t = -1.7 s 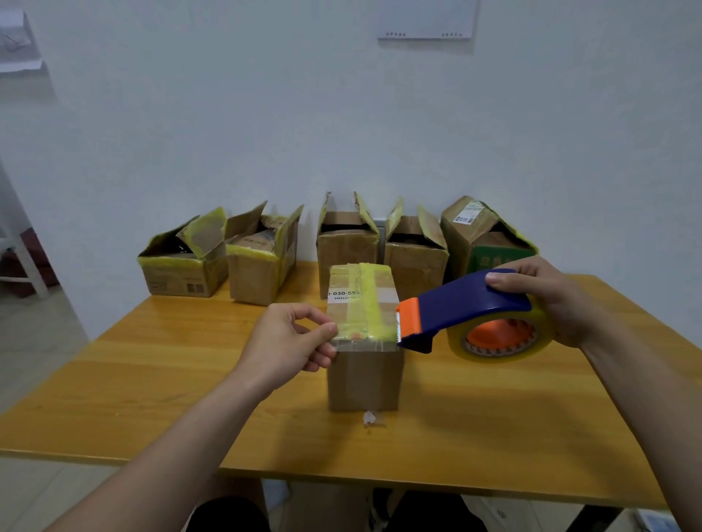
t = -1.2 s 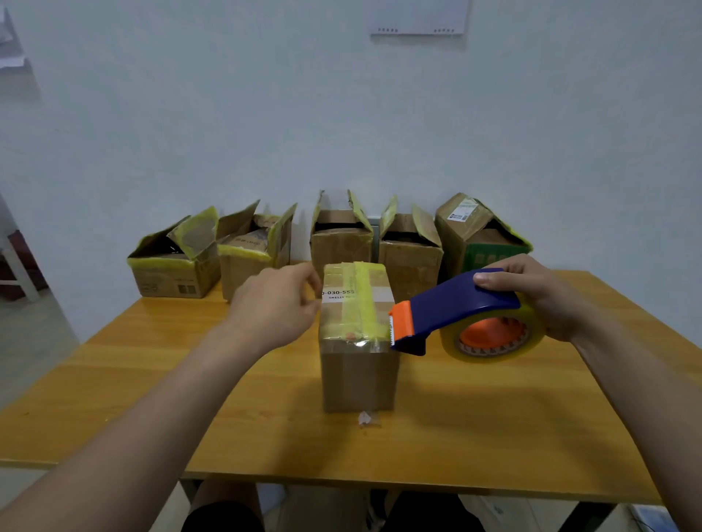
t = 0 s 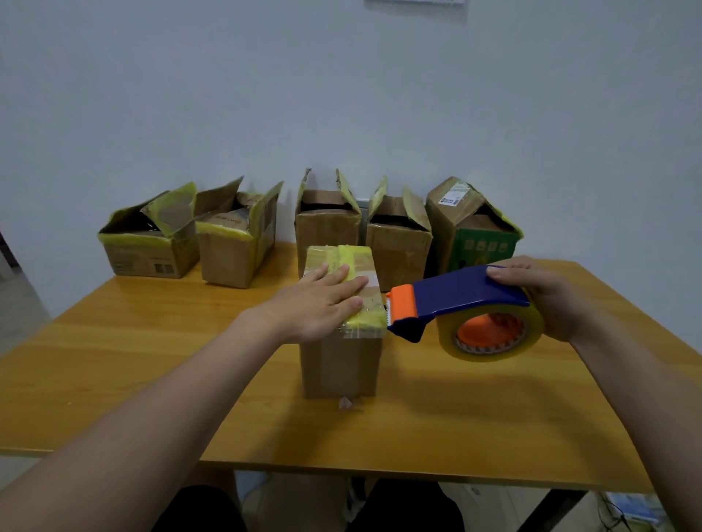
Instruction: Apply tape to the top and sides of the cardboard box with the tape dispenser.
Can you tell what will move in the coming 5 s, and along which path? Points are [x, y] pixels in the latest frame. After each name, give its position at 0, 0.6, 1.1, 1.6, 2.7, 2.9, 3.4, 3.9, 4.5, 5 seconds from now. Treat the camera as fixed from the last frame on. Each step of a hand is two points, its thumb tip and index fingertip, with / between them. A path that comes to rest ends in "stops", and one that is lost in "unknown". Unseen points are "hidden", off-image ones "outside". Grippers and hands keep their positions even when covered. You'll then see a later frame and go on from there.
blue and orange tape dispenser: [472, 309] [483, 313] [477, 305] [467, 297] [444, 314] [453, 264] [375, 233] [370, 240] [374, 238] [376, 237]
small brown box with yellow tape: [342, 324] [341, 324] [342, 323] [341, 324] [341, 324] [340, 327] [344, 335] stops
left hand: [362, 296]/[367, 272] [374, 303]/[369, 274] [377, 308]/[369, 273] [378, 308]/[370, 272] [377, 306]/[370, 274] [379, 312]/[376, 279] [340, 340]/[355, 302] [339, 349]/[354, 301] [367, 343]/[363, 305] [380, 344]/[382, 324]
right hand: [486, 275]/[467, 294] [512, 293]/[480, 292] [472, 270]/[463, 290] [434, 259]/[447, 271] [422, 294]/[451, 309] [457, 235]/[472, 270] [405, 217]/[384, 227] [394, 228]/[378, 229] [399, 228]/[378, 234] [402, 227]/[382, 233]

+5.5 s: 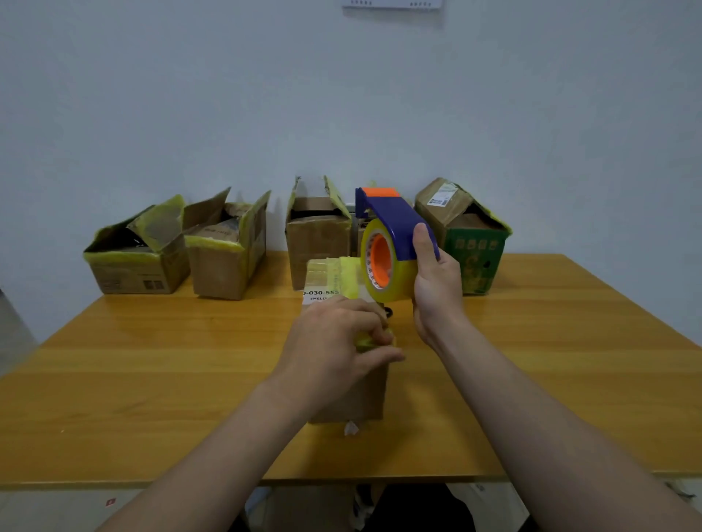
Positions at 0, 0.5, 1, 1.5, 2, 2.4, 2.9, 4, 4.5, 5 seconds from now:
blue and orange tape dispenser: [391, 241] [417, 222] [391, 240] [389, 241] [390, 240] [391, 239] [390, 241] [454, 269] [440, 276] [444, 304]
small brown box with yellow tape: [347, 340] [363, 339] [349, 340] [347, 342] [344, 341] [344, 339] [355, 336] [363, 345] [359, 352] [359, 352]
left hand: [407, 352]/[389, 342] [364, 359]/[357, 351] [371, 338]/[316, 287] [375, 345]/[313, 292] [380, 354]/[290, 294] [371, 345]/[295, 307] [361, 334]/[335, 285] [339, 366]/[371, 304] [352, 260]/[365, 272] [342, 306]/[349, 308]
right hand: [418, 227]/[394, 236] [434, 210]/[417, 219] [408, 228]/[389, 240] [407, 237]/[388, 246] [408, 242]/[391, 245] [407, 240]/[390, 244] [415, 230]/[391, 237] [491, 239]/[464, 245] [474, 239]/[438, 247] [464, 252]/[444, 289]

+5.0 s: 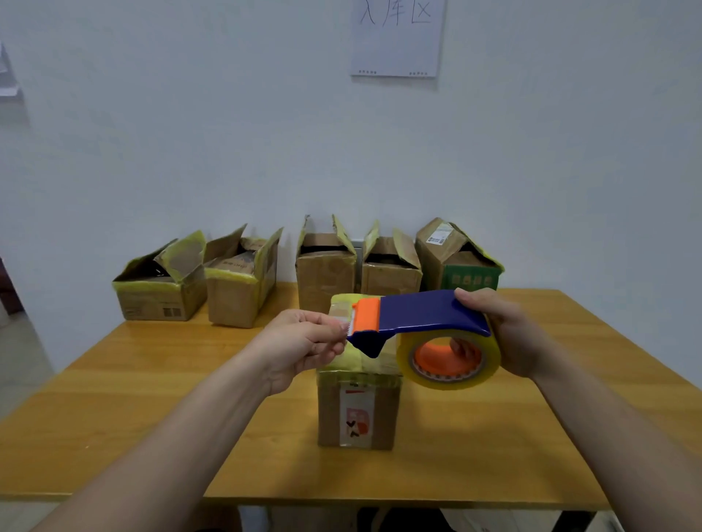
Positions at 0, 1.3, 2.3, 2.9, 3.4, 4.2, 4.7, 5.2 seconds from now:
blue and orange tape dispenser: [433, 335] [442, 345] [443, 350] [480, 355] [478, 355] [491, 356] [482, 351] [469, 367]
left hand: [345, 335]/[351, 337] [325, 364]/[322, 367] [357, 352]/[368, 330] [357, 354]/[367, 335] [388, 361]/[365, 342] stops
right hand: [449, 290]/[433, 321] [424, 299]/[429, 324] [425, 311]/[433, 333] [461, 317]/[486, 338] [471, 315]/[489, 340] [472, 318]/[485, 335] [431, 306]/[467, 326] [432, 332]/[469, 350]

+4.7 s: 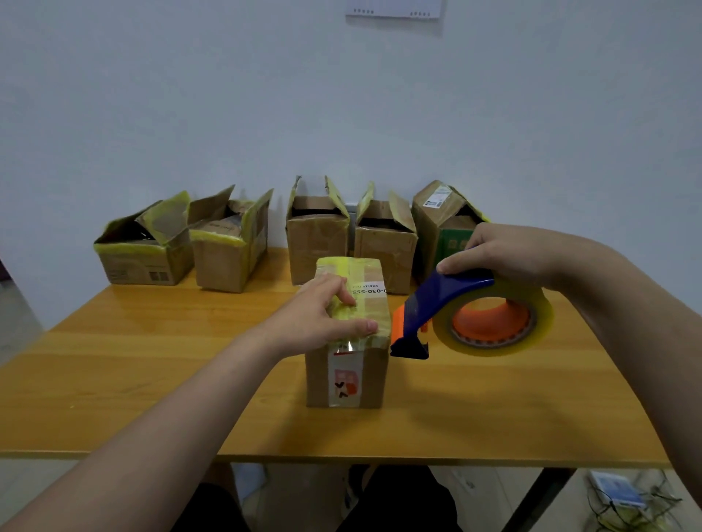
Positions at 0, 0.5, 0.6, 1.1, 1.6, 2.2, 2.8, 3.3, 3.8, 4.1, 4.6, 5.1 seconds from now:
blue and orange tape dispenser: [475, 312] [461, 329] [463, 312] [395, 244] [365, 249] [373, 248] [375, 248] [392, 234] [413, 246] [413, 250] [409, 216] [387, 241]
left hand: [376, 326]/[355, 307] [376, 325]/[353, 306] [376, 323]/[355, 306] [352, 337]/[358, 299] [344, 338]/[351, 298] [336, 335]/[345, 305] [347, 323]/[355, 306] [372, 345]/[356, 333] [385, 340]/[384, 327] [403, 331]/[380, 333] [349, 346]/[357, 334] [332, 318]/[321, 286]
right hand: [423, 265]/[461, 287] [424, 294]/[462, 312] [434, 270]/[473, 297] [424, 207]/[408, 246] [399, 231]/[373, 245] [410, 240]/[383, 238] [414, 239]/[383, 239] [427, 229]/[402, 233] [442, 233]/[416, 244] [441, 236]/[416, 248] [429, 210]/[412, 242] [407, 232]/[390, 259]

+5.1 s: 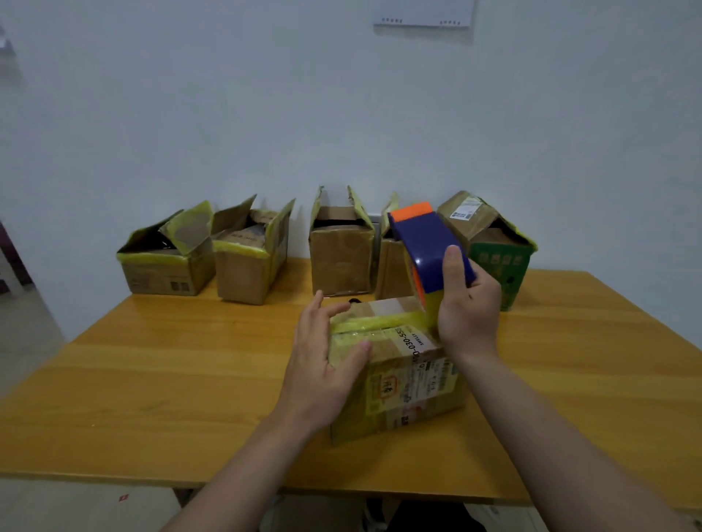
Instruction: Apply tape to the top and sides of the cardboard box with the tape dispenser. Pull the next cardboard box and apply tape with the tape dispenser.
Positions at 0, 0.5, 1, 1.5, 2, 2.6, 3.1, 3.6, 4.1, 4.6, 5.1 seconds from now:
blue and orange tape dispenser: [428, 259] [438, 261] [436, 260] [435, 261] [433, 260] [432, 256] [542, 260] [677, 271] outside [625, 301] [602, 299]
small brown box with yellow tape: [393, 369] [390, 368] [386, 368] [390, 367] [390, 367] [395, 371] [480, 358] [577, 345] [599, 315] [572, 275] [572, 275]
left hand: [370, 342]/[354, 304] [329, 297]/[334, 299] [325, 294]/[335, 306] [335, 309]/[332, 298] [359, 337]/[341, 316] [394, 387]/[376, 328] [492, 374]/[462, 325] [569, 375]/[551, 320] [585, 325]/[596, 283] [561, 256]/[557, 245] [519, 276]/[492, 237]
right hand: [451, 250]/[429, 278] [466, 254]/[437, 263] [453, 259]/[431, 279] [454, 258]/[431, 279] [455, 258]/[431, 280] [452, 256]/[434, 288] [562, 266]/[537, 295] [700, 281]/[666, 308] outside/[695, 329] [637, 311]/[612, 321] [615, 312]/[593, 315]

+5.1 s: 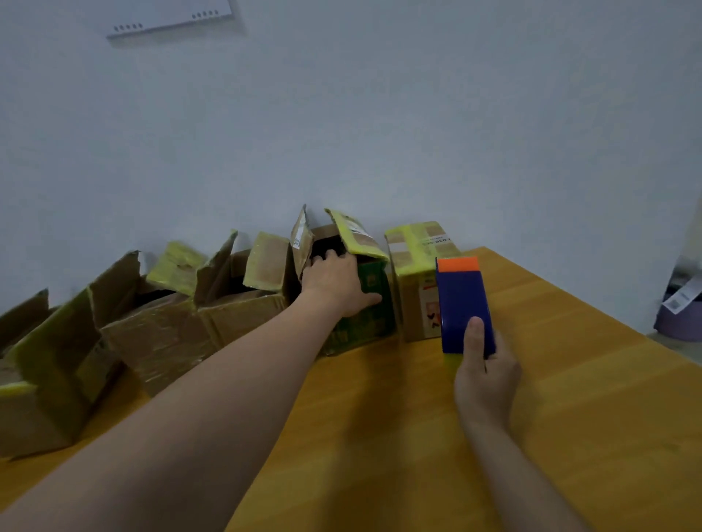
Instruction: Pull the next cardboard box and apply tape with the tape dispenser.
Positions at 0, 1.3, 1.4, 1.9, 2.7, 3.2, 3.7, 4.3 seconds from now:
blue and orange tape dispenser: [463, 307] [266, 321] [198, 326] [68, 374] [57, 387] [40, 428] [24, 437] [65, 423]
green-printed cardboard box: [347, 285] [155, 529] [151, 528] outside outside outside stops
left hand: [382, 296]/[346, 255] outside/[111, 524] outside/[112, 483] outside outside/[44, 441] outside outside outside/[12, 417]
right hand: [476, 324]/[462, 328] [311, 298]/[279, 322] [252, 300]/[218, 317] [118, 310]/[78, 332] [42, 300]/[65, 339] [66, 317]/[0, 397] [31, 328]/[1, 387] [64, 321]/[55, 371]

